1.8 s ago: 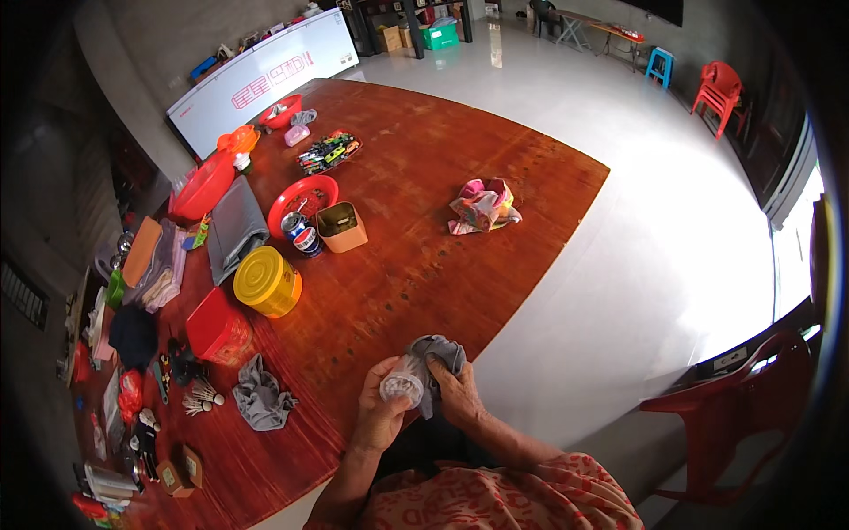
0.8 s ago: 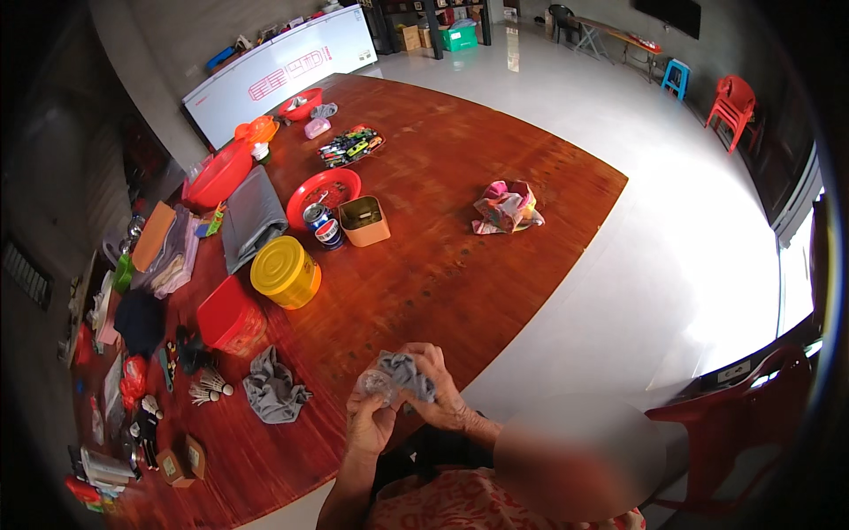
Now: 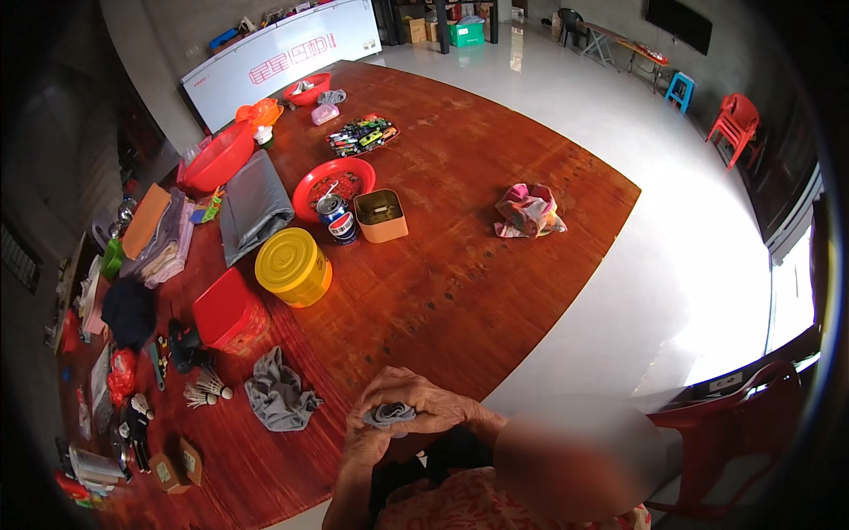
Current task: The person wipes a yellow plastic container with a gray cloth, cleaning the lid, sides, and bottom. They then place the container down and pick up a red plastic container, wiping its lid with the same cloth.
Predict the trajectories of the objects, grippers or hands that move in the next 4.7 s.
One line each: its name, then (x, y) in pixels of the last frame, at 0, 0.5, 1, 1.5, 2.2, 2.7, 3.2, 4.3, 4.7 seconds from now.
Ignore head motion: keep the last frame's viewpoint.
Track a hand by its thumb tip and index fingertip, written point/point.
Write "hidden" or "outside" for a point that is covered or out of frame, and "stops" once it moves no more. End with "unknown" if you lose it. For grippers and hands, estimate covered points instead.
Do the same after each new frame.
clear cotton swab jar: (387, 410) (393, 417) (381, 402) (389, 415) (385, 413) (361, 399) (366, 410) (359, 410) (354, 404)
small gray cloth: (390, 415) (389, 392) (405, 379) (413, 399) (409, 382) (403, 410) (392, 391) (386, 415) (385, 430)
left hand: (395, 419)/(385, 389) (398, 421)/(386, 387) (379, 406)/(375, 385) (417, 420)/(377, 397) (406, 425)/(374, 397) (369, 410)/(349, 379) (351, 411)/(357, 383) (344, 413)/(356, 395) (330, 417)/(349, 391)
right hand: (384, 434)/(360, 414) (377, 393)/(373, 399) (399, 369)/(395, 372) (403, 404)/(393, 393) (398, 383)/(393, 379) (400, 416)/(388, 394) (382, 398)/(374, 375) (381, 421)/(373, 387) (386, 435)/(370, 413)

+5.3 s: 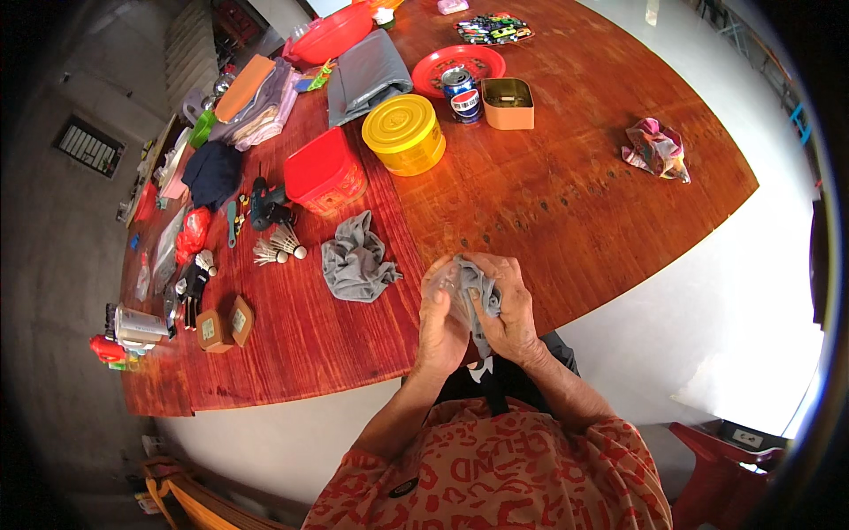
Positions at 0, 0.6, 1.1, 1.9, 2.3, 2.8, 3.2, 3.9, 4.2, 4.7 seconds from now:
clear cotton swab jar: (447, 286) (452, 313) (441, 292) (430, 287) (439, 287) (456, 306) (465, 311) (479, 320) (472, 313) (439, 293)
small gray cloth: (478, 293) (494, 310) (479, 297) (480, 312) (493, 302) (492, 294) (503, 329) (489, 290) (492, 284) (480, 308)
left hand: (436, 292)/(452, 260) (458, 345)/(444, 282) (445, 304)/(427, 273) (428, 293)/(404, 272) (420, 301)/(417, 264) (474, 330)/(453, 278) (498, 337)/(467, 291) (504, 344)/(462, 274) (498, 338)/(443, 263) (450, 301)/(425, 269)
right hand: (472, 296)/(469, 257) (473, 310)/(466, 277) (474, 291)/(473, 275) (473, 313)/(464, 297) (483, 313)/(488, 274) (480, 287)/(471, 264) (489, 341)/(476, 309) (475, 293)/(469, 280) (489, 272)/(475, 278) (479, 303)/(480, 281)

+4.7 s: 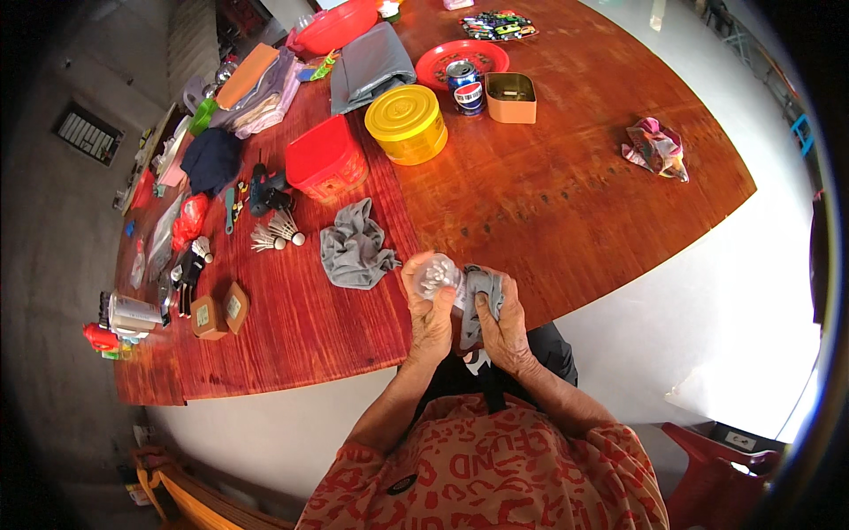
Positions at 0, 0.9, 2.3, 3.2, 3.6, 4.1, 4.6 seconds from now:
clear cotton swab jar: (439, 280) (425, 240) (517, 116) stops
small gray cloth: (480, 295) (466, 269) (466, 269) (466, 269) (448, 264) (480, 267) (471, 221)
round yellow lidded container: (406, 125) (406, 125) (406, 125) (410, 153) (381, 207) (457, 252) (458, 250)
left hand: (451, 287)/(426, 255) (445, 243)/(408, 220) (486, 194)/(470, 180) (401, 178)/(381, 176) (365, 233)/(358, 216) (415, 265)/(413, 245) (429, 266)/(423, 242)
right hand: (479, 291)/(480, 269) (468, 274)/(480, 214) (490, 167)/(516, 124) (443, 157)/(458, 135) (451, 297)/(442, 261) (492, 287)/(480, 267) (487, 242)/(476, 218)

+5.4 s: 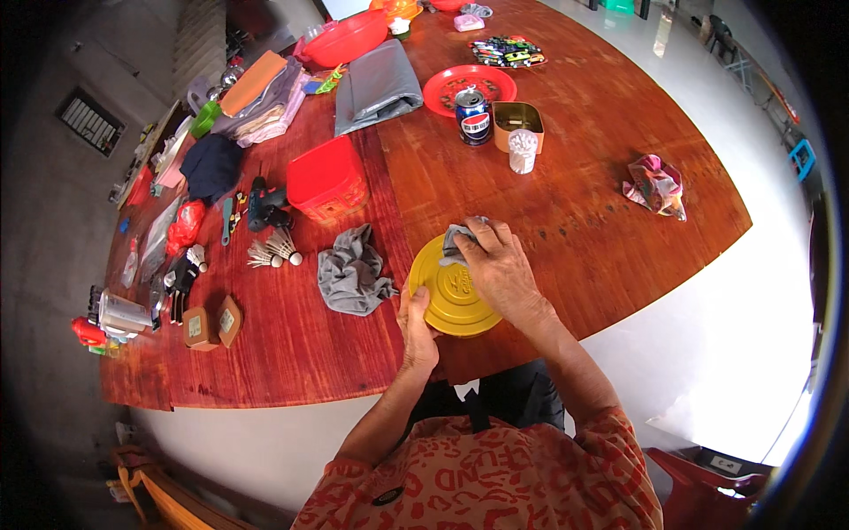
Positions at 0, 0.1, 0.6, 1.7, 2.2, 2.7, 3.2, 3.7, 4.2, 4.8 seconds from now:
small gray cloth: (459, 242) (451, 251) (456, 243) (437, 261) (456, 240) (468, 264) (489, 251) (439, 292) (517, 263) (504, 267)
crumpled gray cloth: (353, 273) (353, 273) (353, 273) (311, 307) (271, 339) stops
round yellow lidded container: (458, 284) (456, 287) (469, 295) (459, 286) (464, 273) (483, 289) (477, 292) (481, 291) (478, 296) (474, 296)
left hand: (418, 288)/(425, 276) (414, 289)/(423, 276) (425, 290)/(430, 265) (322, 316)/(312, 305) (387, 282)/(392, 271) (433, 290)/(437, 263) (440, 304)/(427, 271) (436, 308)/(425, 280) (440, 313)/(424, 277) (433, 308)/(423, 272)
right hand: (469, 265)/(462, 241) (462, 276)/(455, 253) (464, 271)/(455, 245) (441, 298)/(429, 278) (458, 274)/(452, 257) (474, 303)/(464, 275) (491, 278)/(489, 246) (443, 325)/(434, 291) (512, 286)/(517, 251) (508, 289)/(506, 256)

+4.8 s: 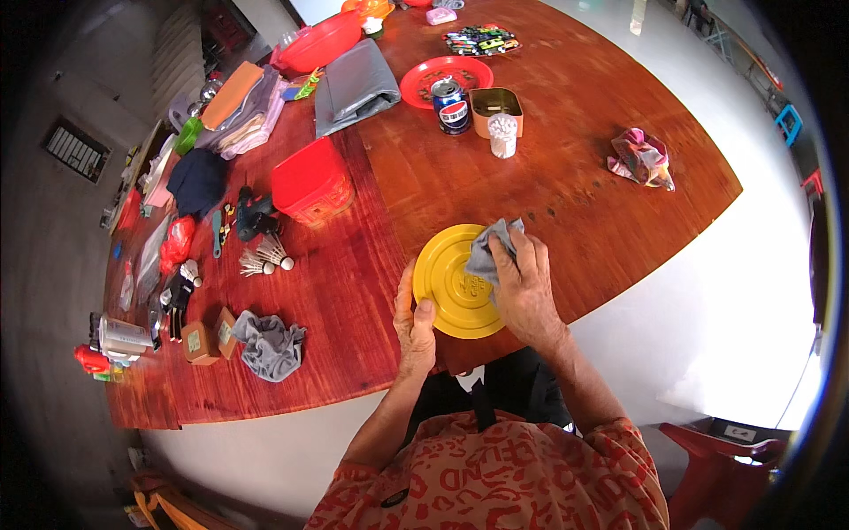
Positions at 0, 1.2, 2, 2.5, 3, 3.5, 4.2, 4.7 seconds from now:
small gray cloth: (492, 249) (494, 237) (469, 288) (487, 280) (432, 284) (485, 234) (500, 302) (453, 294)
round yellow lidded container: (466, 282) (470, 284) (466, 291) (460, 287) (464, 288) (462, 286) (467, 288) (479, 294)
left hand: (425, 298)/(413, 264) (434, 300)/(418, 262) (428, 287)/(419, 256) (419, 286)/(413, 261) (405, 286)/(415, 263) (407, 284)/(408, 262) (447, 292)/(418, 259) (472, 307)/(427, 261)
right hand: (499, 272)/(494, 239) (494, 261)/(495, 228) (480, 319)/(465, 290) (495, 309)/(485, 277) (444, 314)/(428, 286) (490, 258)/(485, 226) (512, 314)/(498, 289) (463, 327)/(446, 297)

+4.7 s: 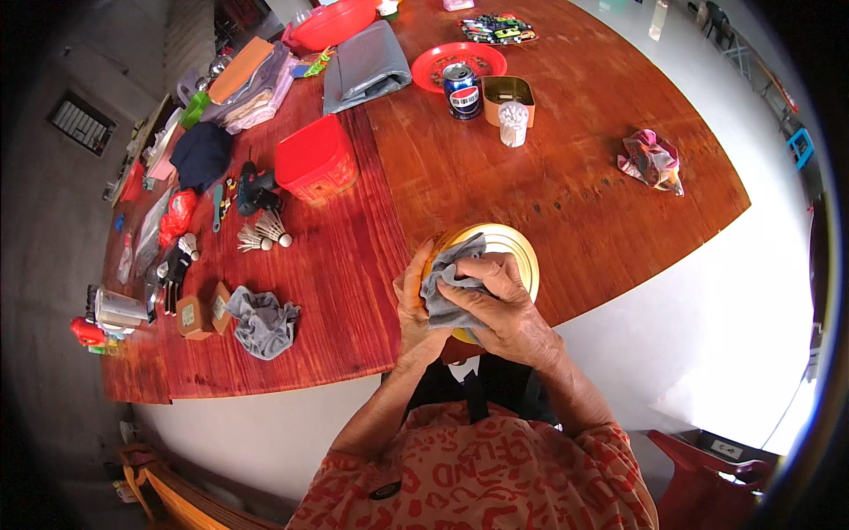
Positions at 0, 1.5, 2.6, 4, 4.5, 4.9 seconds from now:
small gray cloth: (452, 281) (456, 259) (453, 269) (453, 294) (451, 287) (487, 293)
round yellow lidded container: (479, 284) (479, 285) (468, 295) (446, 283) (447, 284) (426, 274)
left hand: (472, 296)/(428, 246) (463, 308)/(424, 255) (437, 287)/(414, 243) (410, 309)/(376, 257) (414, 312)/(373, 258) (390, 303)/(355, 254)
right hand: (461, 316)/(445, 283) (460, 288)/(457, 250) (448, 294)/(441, 266) (450, 321)/(435, 294) (451, 313)/(438, 288) (488, 312)/(476, 285)

